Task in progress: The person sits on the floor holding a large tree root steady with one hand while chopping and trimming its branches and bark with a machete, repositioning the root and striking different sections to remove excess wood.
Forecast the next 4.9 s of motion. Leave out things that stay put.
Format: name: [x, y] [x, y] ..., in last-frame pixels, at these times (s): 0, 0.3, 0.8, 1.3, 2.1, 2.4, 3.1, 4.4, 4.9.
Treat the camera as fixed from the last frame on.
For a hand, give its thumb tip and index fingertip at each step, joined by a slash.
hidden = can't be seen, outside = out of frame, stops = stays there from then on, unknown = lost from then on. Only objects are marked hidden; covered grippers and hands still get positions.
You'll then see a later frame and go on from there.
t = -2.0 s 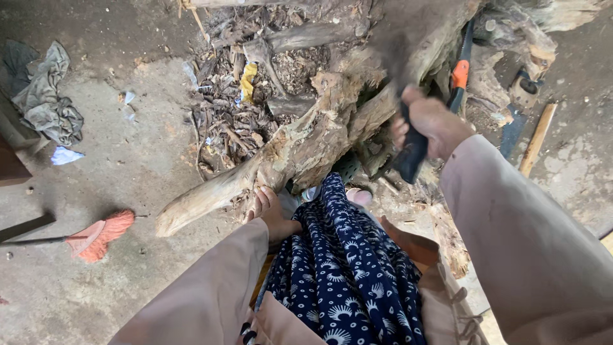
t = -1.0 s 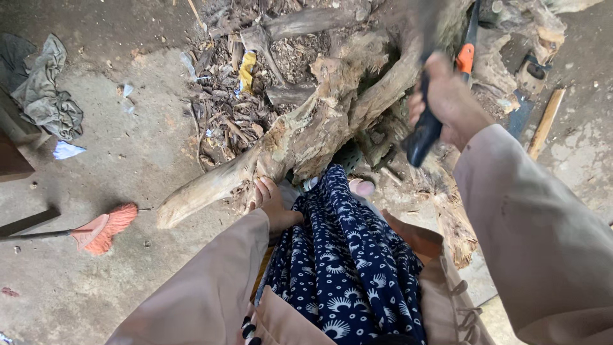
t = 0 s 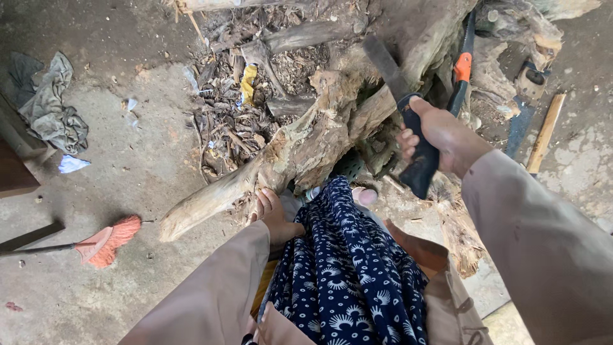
machete with black handle: [402, 96] [412, 93] [395, 116] [396, 116] [406, 117] [403, 121] [402, 120] [432, 106] [412, 103]
left hand: [303, 230]/[263, 189] [304, 232]/[265, 190] [305, 227]/[272, 187] [307, 224]/[285, 184] [291, 220]/[295, 187] [297, 215]/[295, 176] [300, 215]/[294, 176] [279, 215]/[266, 186] [294, 204]/[267, 164]
right hand: [413, 97]/[407, 122] [412, 109]/[413, 127] [384, 143]/[385, 154] [388, 137]/[381, 154] [395, 133]/[388, 147] [392, 137]/[385, 151] [387, 138]/[387, 144] [439, 115]/[418, 137] [413, 115]/[432, 141]

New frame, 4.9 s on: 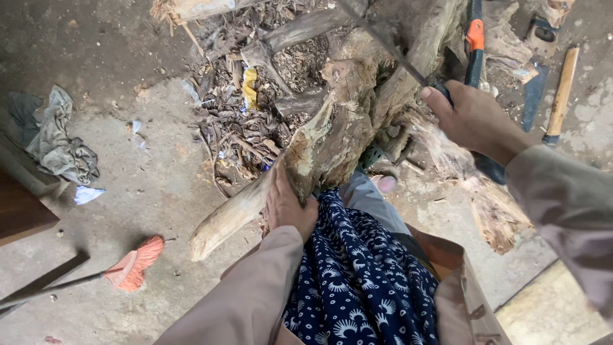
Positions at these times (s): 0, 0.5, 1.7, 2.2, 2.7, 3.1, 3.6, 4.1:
machete with black handle: [418, 77] [409, 71] [365, 74] [355, 79] [362, 75] [368, 72] [386, 61] [381, 64]
left hand: [309, 198]/[275, 162] [319, 199]/[292, 163] [320, 212]/[289, 169] [322, 212]/[291, 168] [320, 210]/[291, 167] [321, 207]/[290, 165] stops
right hand: [421, 89]/[444, 113] [407, 81]/[434, 78] [387, 87]/[408, 79] [378, 95]/[397, 84] [381, 89]/[399, 81] [377, 83]/[392, 57] [387, 70]/[410, 62] [383, 72]/[408, 69]

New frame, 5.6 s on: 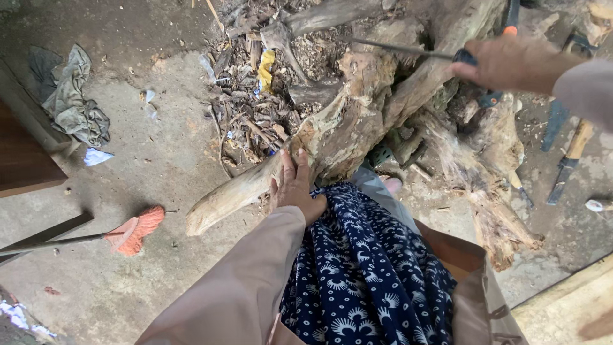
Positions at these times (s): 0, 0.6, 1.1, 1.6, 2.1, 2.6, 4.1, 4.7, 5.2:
machete with black handle: [436, 55] [477, 45] [487, 62] [464, 65] [473, 67] [454, 85] [489, 56] [416, 92] [458, 67]
left hand: [322, 197]/[299, 149] [320, 197]/[298, 148] [328, 203]/[284, 164] [329, 210]/[288, 166] [329, 211]/[288, 166] [328, 213]/[288, 166] [323, 215]/[284, 167] stops
right hand: [449, 73]/[481, 54] [496, 44]/[483, 80] [511, 68]/[507, 96] [484, 65]/[474, 96] [492, 73]/[477, 101] [460, 92]/[451, 117] [485, 69]/[462, 93] [424, 102]/[415, 131] [471, 67]/[450, 100]

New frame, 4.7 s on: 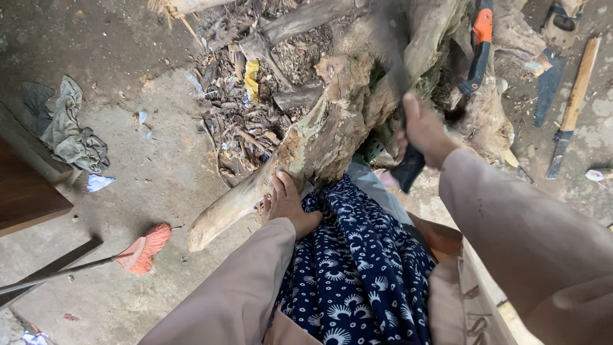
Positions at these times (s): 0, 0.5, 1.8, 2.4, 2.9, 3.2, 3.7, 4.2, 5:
machete with black handle: [400, 81] [438, 52] [413, 80] [474, 46] [470, 26] [409, 16] [421, 102] [429, 107] [423, 163]
left hand: [321, 215]/[278, 171] [322, 214]/[280, 170] [320, 217]/[278, 173] [317, 219]/[276, 174] [313, 220]/[273, 175] [313, 215]/[270, 171] [310, 216]/[267, 173] [307, 212]/[266, 172] [290, 187]/[292, 166]
right hand: [409, 90]/[404, 121] [452, 50]/[435, 86] [424, 85]/[420, 115] [477, 61]/[463, 91] [472, 30]/[460, 58] [402, 26]/[403, 52] [404, 128]/[409, 138] [419, 137]/[423, 146] [406, 206]/[413, 207]

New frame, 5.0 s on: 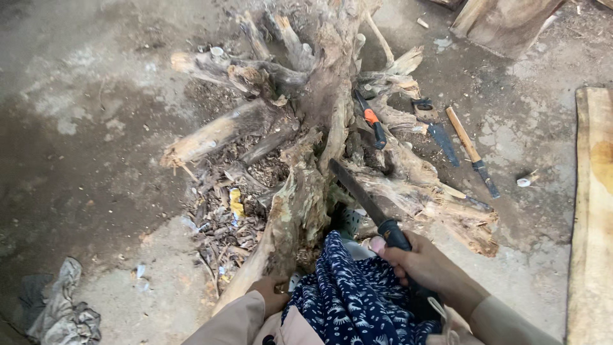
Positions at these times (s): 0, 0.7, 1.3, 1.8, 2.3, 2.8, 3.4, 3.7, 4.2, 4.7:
machete with black handle: [376, 215] [358, 284] [429, 322] outside outside outside [503, 337] [513, 344] outside outside
left hand: [289, 297]/[285, 278] [253, 325]/[253, 315] [282, 337]/[272, 337] [361, 333]/[352, 335] outside outside outside/[368, 343] outside [319, 338]/[308, 333] [262, 331]/[260, 323]
right hand: [383, 253]/[390, 253] [357, 316]/[371, 303] [434, 333]/outside outside outside outside outside outside outside outside

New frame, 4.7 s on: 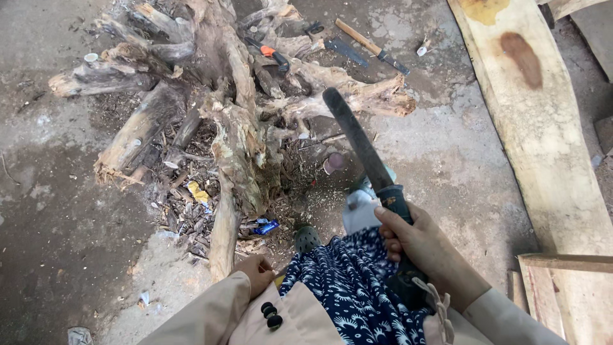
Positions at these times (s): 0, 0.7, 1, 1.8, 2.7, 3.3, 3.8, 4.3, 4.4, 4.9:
machete with black handle: [380, 179] [364, 165] [350, 173] [307, 204] [190, 227] [134, 170] [147, 178] [78, 161] [67, 153] [115, 130]
left hand: [270, 275]/[266, 272] [269, 271]/[265, 279] [301, 257]/[290, 262] [322, 293]/[320, 297] outside [134, 290]/[146, 282] [86, 262]/[98, 259] outside/[20, 202] outside/[13, 205] outside
right hand: [380, 212]/[385, 220] [365, 199]/[373, 207] [354, 202]/[364, 209] [322, 232]/[331, 233] [202, 241]/[208, 247] [139, 180]/[144, 184] [144, 180]/[147, 186] [84, 170]/[72, 183] [72, 161]/[61, 174] [121, 133]/[115, 139]

